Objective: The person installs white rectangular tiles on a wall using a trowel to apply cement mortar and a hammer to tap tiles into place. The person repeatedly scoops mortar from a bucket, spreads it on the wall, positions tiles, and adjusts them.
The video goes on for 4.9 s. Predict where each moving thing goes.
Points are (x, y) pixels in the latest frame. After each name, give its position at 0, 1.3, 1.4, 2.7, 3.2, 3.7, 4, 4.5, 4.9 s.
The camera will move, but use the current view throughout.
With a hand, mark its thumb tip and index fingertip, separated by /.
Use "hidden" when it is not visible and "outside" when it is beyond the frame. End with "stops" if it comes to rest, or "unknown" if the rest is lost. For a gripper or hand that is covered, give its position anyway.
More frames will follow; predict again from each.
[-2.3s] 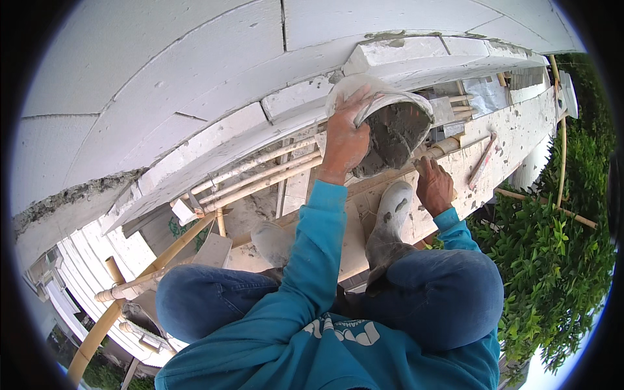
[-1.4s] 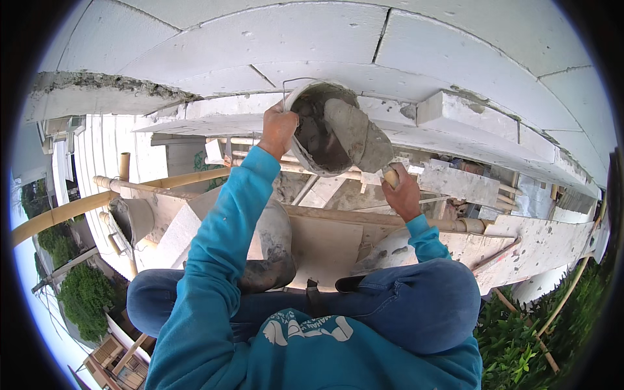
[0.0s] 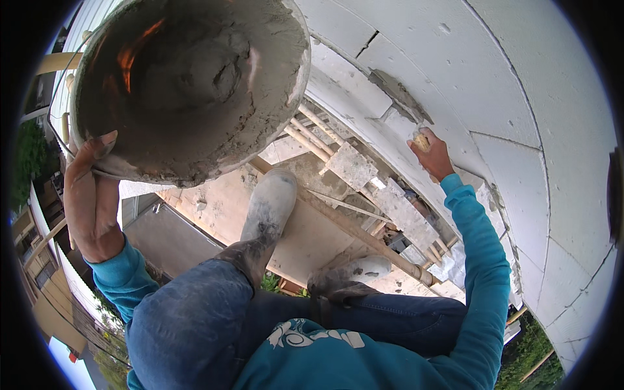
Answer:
white mortar bucket with wire handle: (190, 86) (296, 93) (306, 97) (359, 130) (339, 104) (323, 100) (306, 83) (281, 82) (271, 77)
wooden-handled mortar trowel: (408, 107) (430, 139) (429, 135) (332, 156) (349, 141) (369, 144) (404, 164) (431, 138) (422, 142)
left hand: (94, 139)/(102, 115) (202, 123)/(216, 72) (217, 124)/(231, 71) (306, 138)/(351, 103) (288, 106)/(300, 72) (268, 105)/(275, 86) (233, 110)/(237, 89) (203, 121)/(204, 90) (195, 117)/(191, 87)
right hand: (411, 143)/(418, 134) (446, 171)/(453, 161) (445, 171)/(451, 161) (345, 192)/(355, 170) (342, 191)/(353, 179) (340, 183)/(350, 173) (364, 162)/(366, 167) (403, 114)/(409, 131) (388, 124)/(392, 135)

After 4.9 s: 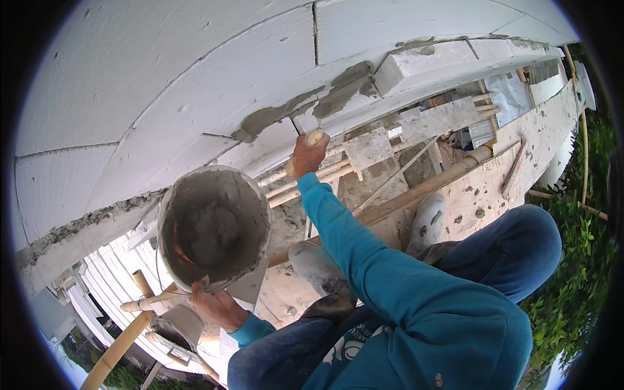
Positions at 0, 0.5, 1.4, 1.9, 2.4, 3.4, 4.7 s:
white mortar bucket with wire handle: (215, 228) (213, 232) (195, 248) (190, 246) (184, 235) (198, 224) (228, 207)
wooden-handled mortar trowel: (333, 105) (324, 114) (304, 107) (272, 108) (213, 171) (257, 190) (417, 99)
left hand: (214, 291)/(195, 282) (203, 287)/(196, 285) (181, 304)/(171, 294) (174, 303)/(172, 293) (185, 281)/(165, 269) (210, 263)/(177, 237) (216, 253)/(195, 233)
right hand: (302, 134)/(317, 132) (297, 144)/(311, 139) (269, 131)/(288, 125) (234, 150)/(259, 134) (265, 187)/(254, 161) (293, 170)/(286, 168) (411, 132)/(417, 136)

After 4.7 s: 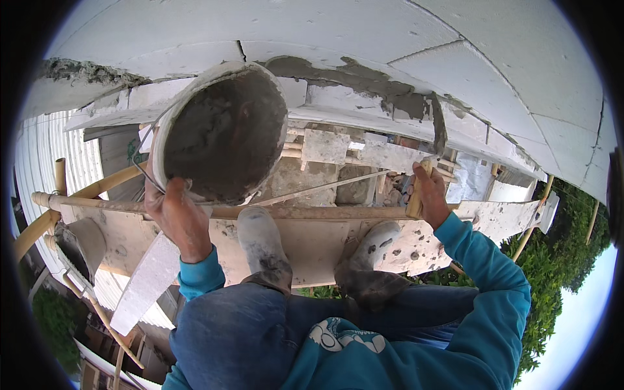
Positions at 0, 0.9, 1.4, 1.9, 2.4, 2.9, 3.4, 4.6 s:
wooden-handled mortar trowel: (435, 144) (407, 131) (410, 137) (401, 145) (421, 151) (405, 139) (410, 137) (398, 139)
left hand: (179, 182)/(163, 144) (181, 177)/(171, 146) (188, 177)/(177, 145) (183, 178)/(174, 147) (187, 174)/(175, 138) (188, 174)/(176, 137) (191, 170)/(181, 136) (188, 175)/(176, 140)
right hand: (414, 165)/(414, 171) (381, 140)/(383, 143) (374, 143)/(374, 149) (377, 159)/(376, 164) (396, 177)/(394, 179) (391, 162)/(389, 168) (384, 156)/(389, 166) (374, 158)/(379, 165)

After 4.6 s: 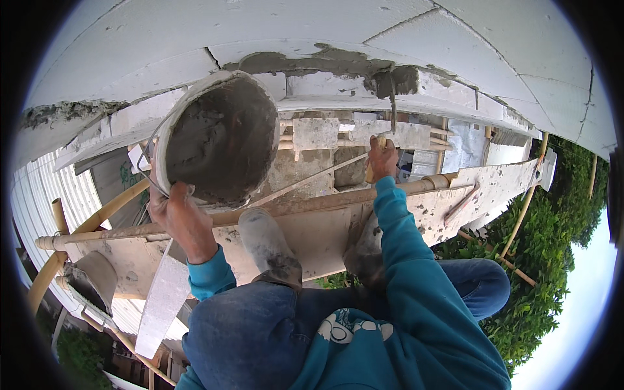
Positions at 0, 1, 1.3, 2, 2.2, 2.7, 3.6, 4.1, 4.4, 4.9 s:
white mortar bucket with wire handle: (215, 140) (218, 140) (226, 136) (201, 131) (189, 132) (175, 139) (152, 151) (157, 167) (129, 179) (96, 229)
wooden-handled mortar trowel: (392, 117) (408, 119) (430, 127) (247, 100) (245, 128) (208, 136) (226, 122) (186, 187) (176, 195) (229, 98)
left hand: (183, 188)/(166, 156) (184, 190)/(171, 159) (189, 178)/(174, 146) (169, 184)/(150, 149) (158, 189)/(137, 151) (135, 212)/(110, 166) (155, 229)/(121, 192) (131, 253)/(95, 214) (102, 258)/(92, 238) (99, 301)/(88, 286)
right hand: (370, 140)/(376, 146) (391, 141)/(392, 146) (425, 156)/(428, 158) (281, 135)/(286, 111) (287, 159)/(282, 133) (282, 143)/(253, 120) (254, 170)/(253, 139) (237, 227)/(219, 191) (246, 231)/(225, 206) (274, 148)/(269, 116)

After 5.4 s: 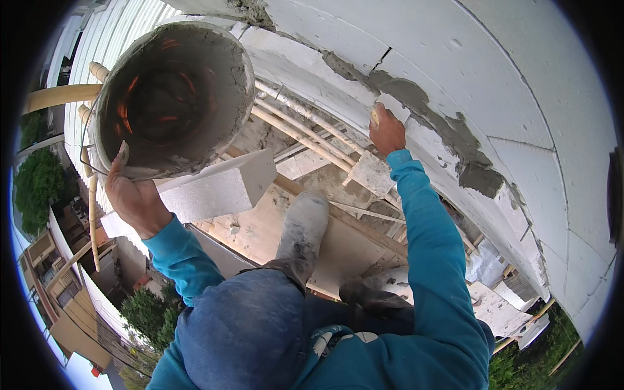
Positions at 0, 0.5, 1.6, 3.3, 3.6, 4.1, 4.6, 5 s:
white mortar bucket with wire handle: (174, 99) (179, 101) (185, 96) (212, 86) (230, 76) (235, 71) (236, 69) (219, 73)
wooden-handled mortar trowel: (359, 83) (349, 102) (389, 99) (465, 146) (483, 165) (287, 70) (295, 82) (277, 84)
left hand: (120, 163)/(120, 142) (124, 160)/(127, 140) (123, 156)/(128, 135) (137, 138)/(142, 120) (168, 113)/(156, 88) (171, 111)/(158, 82) (193, 94)/(171, 66) (176, 98)/(154, 74)
right hand: (373, 122)/(379, 106) (360, 140)/(366, 125) (401, 138)/(405, 123) (472, 174)/(479, 162) (483, 182)/(492, 163) (356, 112)/(339, 82) (360, 111)/(341, 82) (343, 116)/(323, 86)

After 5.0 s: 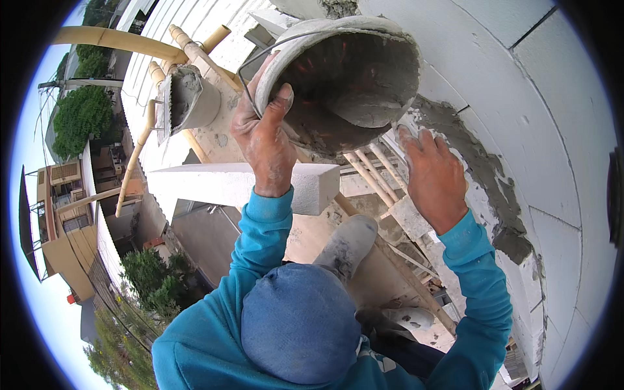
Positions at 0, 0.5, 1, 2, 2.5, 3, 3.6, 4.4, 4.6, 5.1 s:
white mortar bucket with wire handle: (336, 85) (336, 77) (358, 81) (277, 85) (386, 127) (497, 323) (427, 362) hidden hidden hidden
wooden-handled mortar trowel: (372, 110) (366, 105) (395, 126) (401, 137) (537, 233) outside (490, 388) (498, 257) (484, 226) (303, 80)
left hand: (291, 91)/(273, 60) (285, 89)/(270, 63) (313, 101)/(312, 77) (239, 89)/(229, 70) (324, 82)/(327, 54) (521, 310)/(523, 295) (442, 351)/(449, 339) (326, 133)/(306, 101) (227, 159)/(209, 144) (222, 167)/(219, 166)
right hand: (420, 157)/(411, 125) (401, 158)/(400, 128) (391, 167)/(405, 147) (438, 221)/(436, 195) (506, 339)/(516, 305) outside outside/(465, 389) (484, 319)/(486, 294) (481, 289)/(480, 266) (353, 137)/(349, 119)

